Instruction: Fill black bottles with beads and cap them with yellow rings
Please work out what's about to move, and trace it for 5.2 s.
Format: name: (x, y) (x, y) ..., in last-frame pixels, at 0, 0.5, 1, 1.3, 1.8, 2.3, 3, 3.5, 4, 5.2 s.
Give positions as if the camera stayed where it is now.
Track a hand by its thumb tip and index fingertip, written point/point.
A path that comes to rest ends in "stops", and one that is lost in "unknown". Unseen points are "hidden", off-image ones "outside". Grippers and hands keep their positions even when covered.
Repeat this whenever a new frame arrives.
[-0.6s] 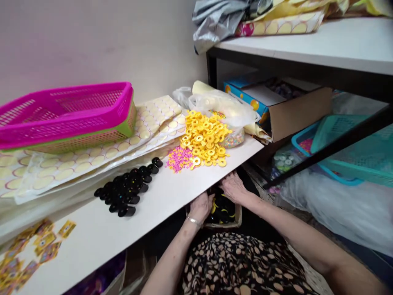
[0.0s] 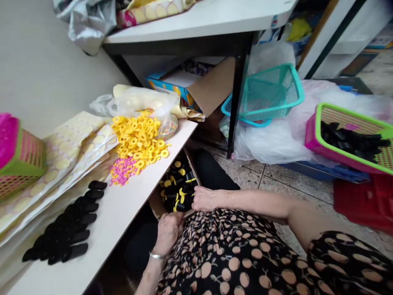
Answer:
small black bottle: (75, 252) (75, 252) (75, 252) (66, 258) (48, 268) (106, 212) (125, 202) (124, 202) (122, 205) (121, 202)
cardboard box of capped bottles: (177, 187) (178, 192) (182, 203) stops
left hand: (183, 216)/(183, 223) (176, 218)/(175, 217) (109, 195)/(113, 189) (67, 232)/(69, 228) (84, 222)/(76, 232) (104, 213)/(96, 211) (130, 200)/(122, 198) (130, 199)/(125, 198) (127, 203)/(126, 199) (132, 202)/(120, 194)
right hand: (199, 207)/(204, 210) (191, 186)/(192, 176) (157, 160)/(155, 156) (157, 165)/(155, 162) (129, 180)/(131, 181) (124, 187)/(128, 189) (138, 191)/(139, 193) (121, 195)/(122, 197) (117, 201)/(123, 205) (123, 179)/(120, 174)

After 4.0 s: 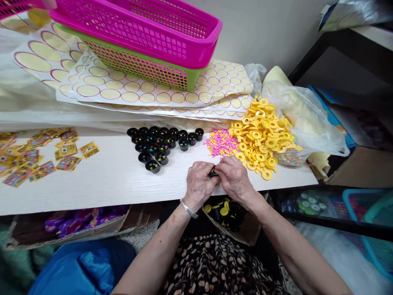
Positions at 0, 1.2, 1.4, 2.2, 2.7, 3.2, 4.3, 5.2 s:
small black bottle: (212, 173) (217, 171) (217, 173) (219, 173) (220, 172) (218, 173) (247, 219) (274, 260)
yellow ring cap: hidden (247, 157) (222, 168) (218, 170) (218, 169) (219, 169) (245, 210) (269, 252)
left hand: (216, 176)/(218, 171) (217, 178)/(217, 162) (203, 172)/(202, 159) (219, 163)/(218, 167) (219, 165)/(216, 170) (221, 160)/(217, 169) (249, 220)/(249, 205) (275, 282)/(277, 249)
right hand: (218, 169)/(215, 174) (239, 159)/(240, 152) (223, 172)/(224, 165) (222, 164)/(217, 165) (219, 162)/(217, 166) (220, 170)/(217, 168) (254, 229)/(247, 204) (277, 266)/(255, 231)

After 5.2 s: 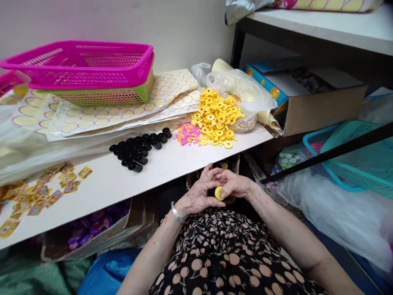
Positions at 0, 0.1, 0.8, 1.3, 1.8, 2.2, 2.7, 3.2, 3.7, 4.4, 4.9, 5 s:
small black bottle: (157, 144) (157, 144) (157, 144) (157, 144) (155, 144) (186, 155) (190, 155) stops
left hand: (225, 209)/(228, 191) (227, 211)/(229, 190) (223, 204)/(225, 190) (176, 161)/(176, 157) (158, 142)/(154, 146) (188, 155)/(185, 151) (192, 157)/(189, 151) (192, 157)/(189, 150) (192, 158)/(192, 152) (192, 157)/(192, 152) (195, 159)/(190, 148) (192, 161)/(189, 148)
right hand: (221, 198)/(209, 183) (223, 201)/(210, 186) (216, 199)/(209, 189) (217, 174)/(216, 169) (216, 169)/(217, 174) (201, 147)/(199, 149) (202, 154)/(202, 156) (201, 151)/(201, 153) (191, 151)/(191, 156) (193, 151)/(191, 153) (223, 143)/(227, 141) (223, 141)/(228, 137)

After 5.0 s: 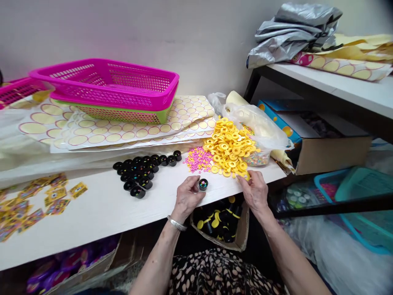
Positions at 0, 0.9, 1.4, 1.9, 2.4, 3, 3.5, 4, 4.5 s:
small black bottle: (203, 184) (202, 185) (205, 185) (203, 185) (205, 186) (203, 187) (239, 235) (264, 256) (252, 256)
yellow ring cap: (242, 175) (204, 182) (204, 185) (202, 182) (204, 184) (201, 182) (233, 225) (254, 246) (250, 250)
left hand: (204, 193)/(202, 177) (203, 178)/(202, 181) (206, 178)/(203, 182) (204, 175)/(201, 182) unknown
right hand: (240, 175)/(244, 171) (198, 187)/(200, 184) (205, 174)/(201, 181) (203, 174)/(201, 180) (204, 175)/(202, 181) (208, 179)/(206, 184) (233, 197)/(226, 211) (260, 233)/(229, 219) (256, 269)/(227, 222)

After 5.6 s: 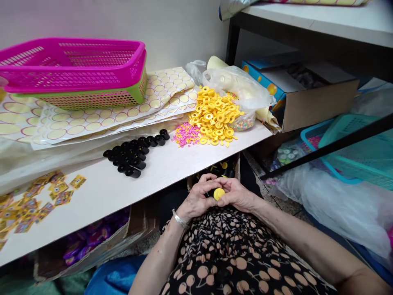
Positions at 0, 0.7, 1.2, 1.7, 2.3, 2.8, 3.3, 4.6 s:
small black bottle: (133, 172) (133, 172) (133, 172) (133, 172) (164, 169) (178, 160) stops
left hand: (224, 203)/(226, 190) (221, 201)/(227, 194) (224, 202)/(229, 187) (136, 175)/(122, 179) (170, 167)/(165, 164) (182, 162)/(178, 158) stops
right hand: (218, 205)/(210, 189) (216, 205)/(207, 187) (217, 199)/(210, 183) (222, 173)/(219, 166) (203, 165)/(204, 169) (191, 145)/(191, 148) (192, 150)/(188, 152) (234, 103)/(233, 103)

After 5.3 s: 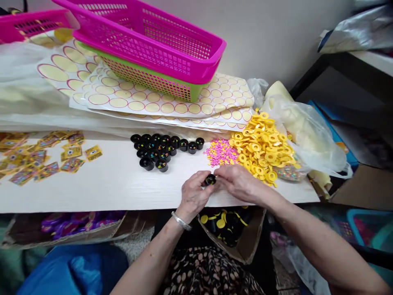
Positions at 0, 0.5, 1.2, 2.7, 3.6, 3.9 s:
left hand: (217, 185)/(215, 174) (213, 185)/(215, 177) (216, 180)/(208, 171) (214, 181)/(208, 171) (216, 184)/(212, 173) (218, 187)/(213, 173)
right hand: (220, 178)/(217, 183) (215, 182)/(212, 183) (311, 125)/(302, 128) (319, 118)/(314, 125) (270, 172)/(265, 173) (254, 174)/(260, 172)

